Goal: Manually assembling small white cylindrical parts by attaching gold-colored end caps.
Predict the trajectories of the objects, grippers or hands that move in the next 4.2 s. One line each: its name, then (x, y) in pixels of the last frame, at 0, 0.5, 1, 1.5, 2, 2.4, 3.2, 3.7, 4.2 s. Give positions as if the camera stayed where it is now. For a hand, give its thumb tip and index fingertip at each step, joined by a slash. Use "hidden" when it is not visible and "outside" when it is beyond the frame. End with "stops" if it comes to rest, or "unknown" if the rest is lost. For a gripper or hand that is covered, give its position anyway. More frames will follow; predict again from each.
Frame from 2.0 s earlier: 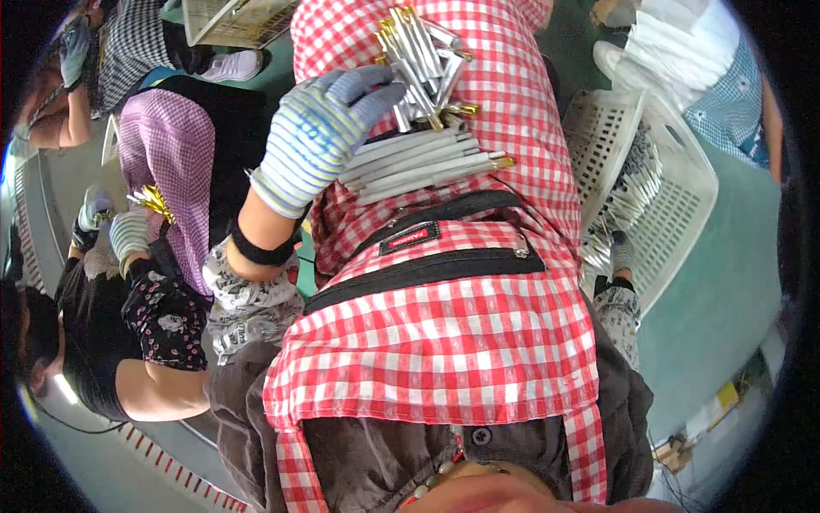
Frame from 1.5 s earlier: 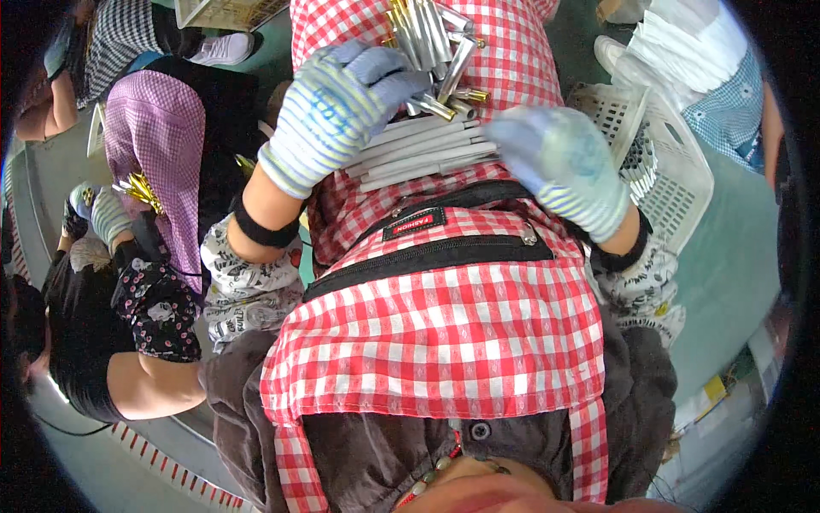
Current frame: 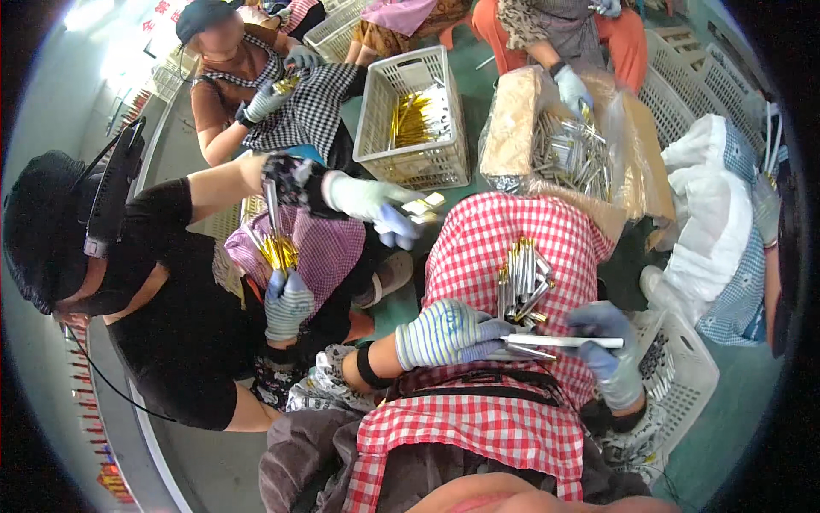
white tube: (561, 341) (535, 365) (539, 347) (560, 331) hidden hidden hidden hidden hidden
gold-tipped silver cap: (500, 339) (501, 332) (502, 325) (503, 318) hidden hidden hidden hidden hidden
white tube: hidden hidden hidden hidden hidden hidden (488, 328) (489, 337) (538, 310)
gold-tipped silver cap: hidden hidden hidden hidden hidden hidden (478, 312) (473, 316) (461, 298)
left hand: (494, 349)/(511, 329) (484, 356)/(494, 337) (489, 344)/(488, 325) (492, 327)/(502, 303) (501, 332)/(527, 316) (487, 327)/(512, 315) (460, 325)/(469, 303) (463, 324)/(475, 303) (453, 310)/(465, 291)
right hand: (571, 349)/(569, 331) (548, 379)/(546, 359) (546, 347)/(542, 350) (555, 335)/(559, 323) (651, 379)/(653, 367) (609, 429)/(610, 427) (505, 338)/(501, 329) (493, 345)/(486, 329) (568, 307)/(546, 304)

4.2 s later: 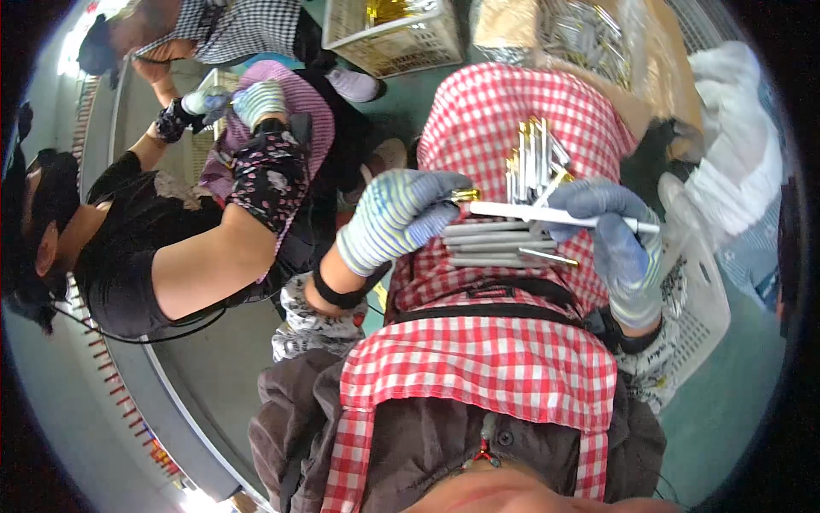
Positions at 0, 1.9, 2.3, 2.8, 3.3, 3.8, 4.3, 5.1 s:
white tube: (564, 217) (584, 262) (548, 257) (541, 249) (556, 255) (580, 256) (569, 272) hidden
gold-tipped silver cap: (459, 196) (526, 254) (522, 259) (521, 253) (521, 248) (500, 238) (533, 264) hidden
left hand: (450, 213)/(463, 187) (497, 261)/(536, 237) (506, 260)/(526, 238) (505, 265)/(526, 252) (506, 258)/(521, 231) (495, 252)/(510, 227) (517, 268)/(537, 245) (533, 212)/(560, 182)
right hand: (604, 217)/(573, 210) (555, 266)/(564, 254) (553, 268)/(563, 260) (536, 279)/(542, 270) (544, 269)/(564, 246) (615, 260)/(612, 247) (566, 285)/(585, 280) (617, 360)/(619, 356)

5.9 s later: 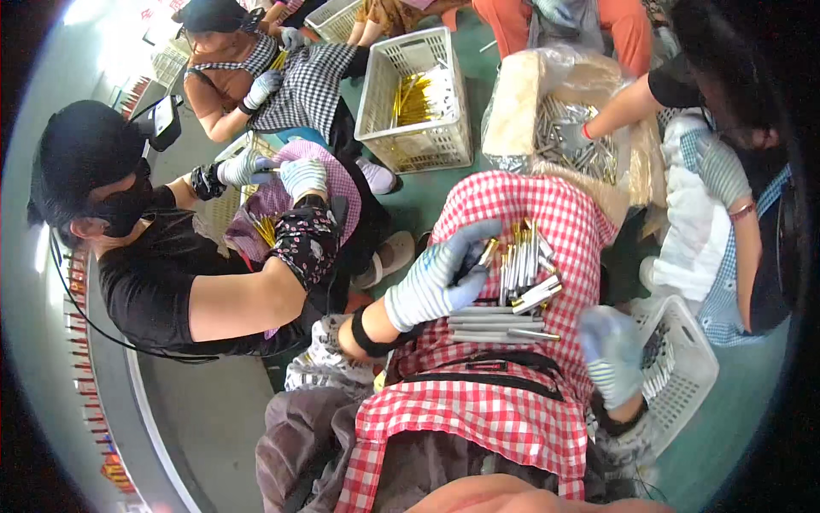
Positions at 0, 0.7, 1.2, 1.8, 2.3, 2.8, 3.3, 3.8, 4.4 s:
white tube: hidden (485, 312) (549, 260) (559, 261) (552, 293) (525, 314) (523, 327) (547, 333) hidden
gold-tipped silver cap: (487, 255) (460, 228) (444, 215) (479, 249) (484, 284) (472, 302) (487, 319) (524, 324) hidden
left hand: (480, 275)/(494, 242) (458, 247)/(464, 212) (445, 230)/(455, 193) (480, 268)/(495, 234) (478, 294)/(490, 273) (467, 318)/(486, 289) (480, 326)/(489, 303) (514, 331)/(521, 309) (525, 315)/(537, 311)
right hand: (585, 334)/(586, 324) (491, 318)/(496, 304) (558, 265)/(550, 253) (563, 266)/(556, 253) (575, 296)/(568, 274) (541, 329)/(544, 309) (532, 331)/(534, 331) (547, 344)/(548, 333) (617, 422)/(617, 418)

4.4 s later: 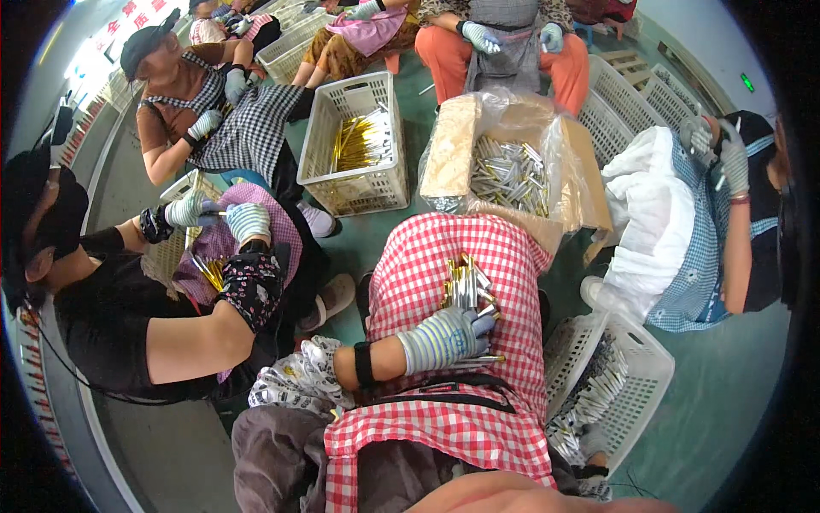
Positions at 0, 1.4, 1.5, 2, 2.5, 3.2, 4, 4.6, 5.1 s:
white tube: hidden hidden hidden hidden (479, 295) (500, 291) (476, 353) (474, 361) (526, 372)
gold-tipped silver cap: hidden (392, 295) (393, 299) (415, 300) (394, 293) (425, 310) (426, 352) (438, 363) (501, 374)
left hand: (472, 348)/(483, 343) (393, 299)/(400, 289) (387, 305)/(395, 296) (408, 308)/(420, 302) (395, 302)/(407, 283) (424, 319)/(438, 296) (431, 362)/(440, 342) (434, 361)/(431, 350) (477, 376)/(488, 354)
right hand: (580, 434)/(580, 430) (488, 355)/(489, 345) (463, 357)/(460, 348) (451, 350)/(445, 339) (459, 322)/(453, 316) (485, 294)/(475, 284) (499, 359)/(492, 344) (481, 368)/(484, 364) (537, 379)/(533, 371)

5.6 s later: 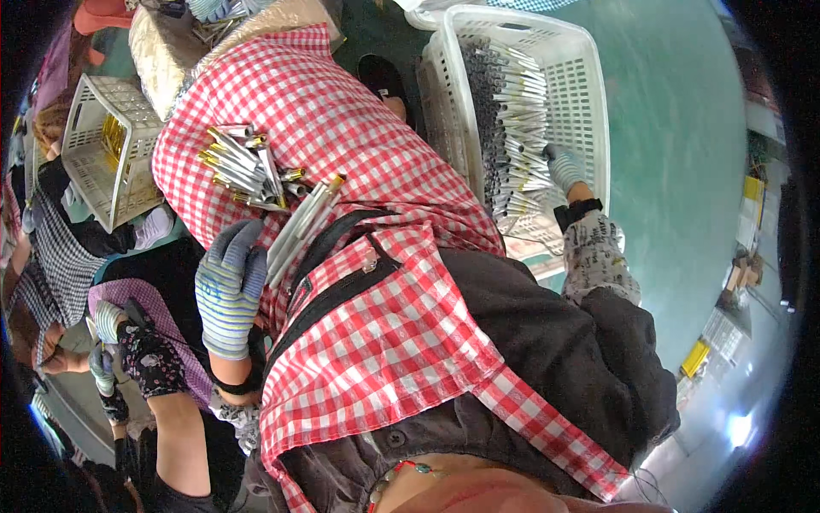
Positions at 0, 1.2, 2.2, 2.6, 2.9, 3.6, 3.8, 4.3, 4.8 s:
white tube: hidden hidden (182, 247) (263, 263) (273, 259) (338, 214) (342, 201) (535, 146) hidden
gold-tipped silver cap: hidden hidden (224, 163) (298, 228) (302, 231) hidden hidden hidden hidden
left hand: (256, 252)/(255, 226) (299, 246)/(294, 228) (186, 282)/(174, 247) (259, 286)/(240, 256) (273, 281)/(253, 253) (301, 235)/(309, 198) (308, 232)/(292, 183) (293, 236)/(272, 191) (280, 244)/(274, 208)
right hand: (549, 154)/(545, 150) (299, 189)/(281, 179) (237, 167)/(226, 149) (308, 238)/(312, 204) (303, 247)/(313, 218) (368, 215)/(366, 196) (403, 185)/(405, 170) (539, 169)/(536, 172) (546, 145)/(535, 146)

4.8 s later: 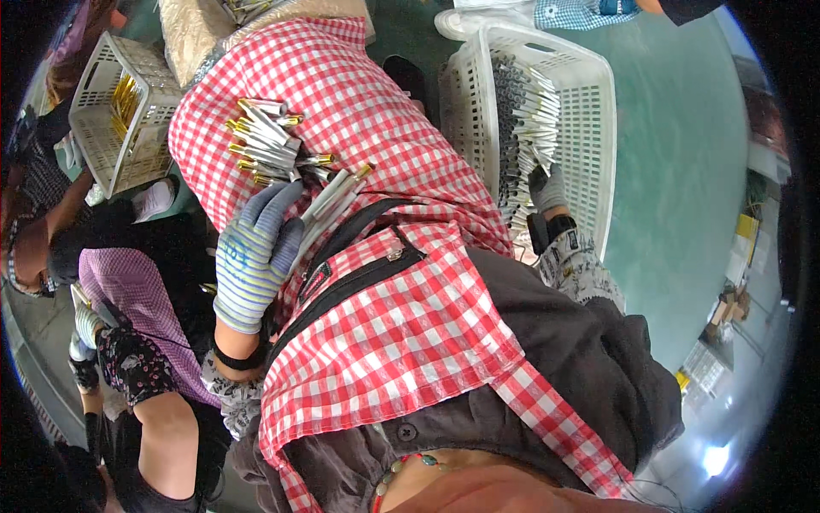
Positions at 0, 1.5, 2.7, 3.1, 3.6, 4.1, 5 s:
white tube: hidden hidden (121, 251) (144, 240) (150, 231) (213, 203) (423, 70)
gold-tipped silver cap: (351, 181) hidden (266, 114) (283, 152) (291, 172) (310, 149) (500, 109)
left hand: (295, 227)/(294, 190) (313, 233)/(317, 205) (117, 265)/(108, 246) (140, 251)/(128, 233) (144, 243)/(157, 207) (203, 227)/(190, 200) (256, 205)/(241, 152)
right hand: (549, 163)/(538, 163) (351, 204)/(340, 196) (281, 105)/(286, 72) (279, 168)/(267, 145) (276, 194)/(297, 190) (304, 156)/(324, 129) (514, 117)/(493, 116)

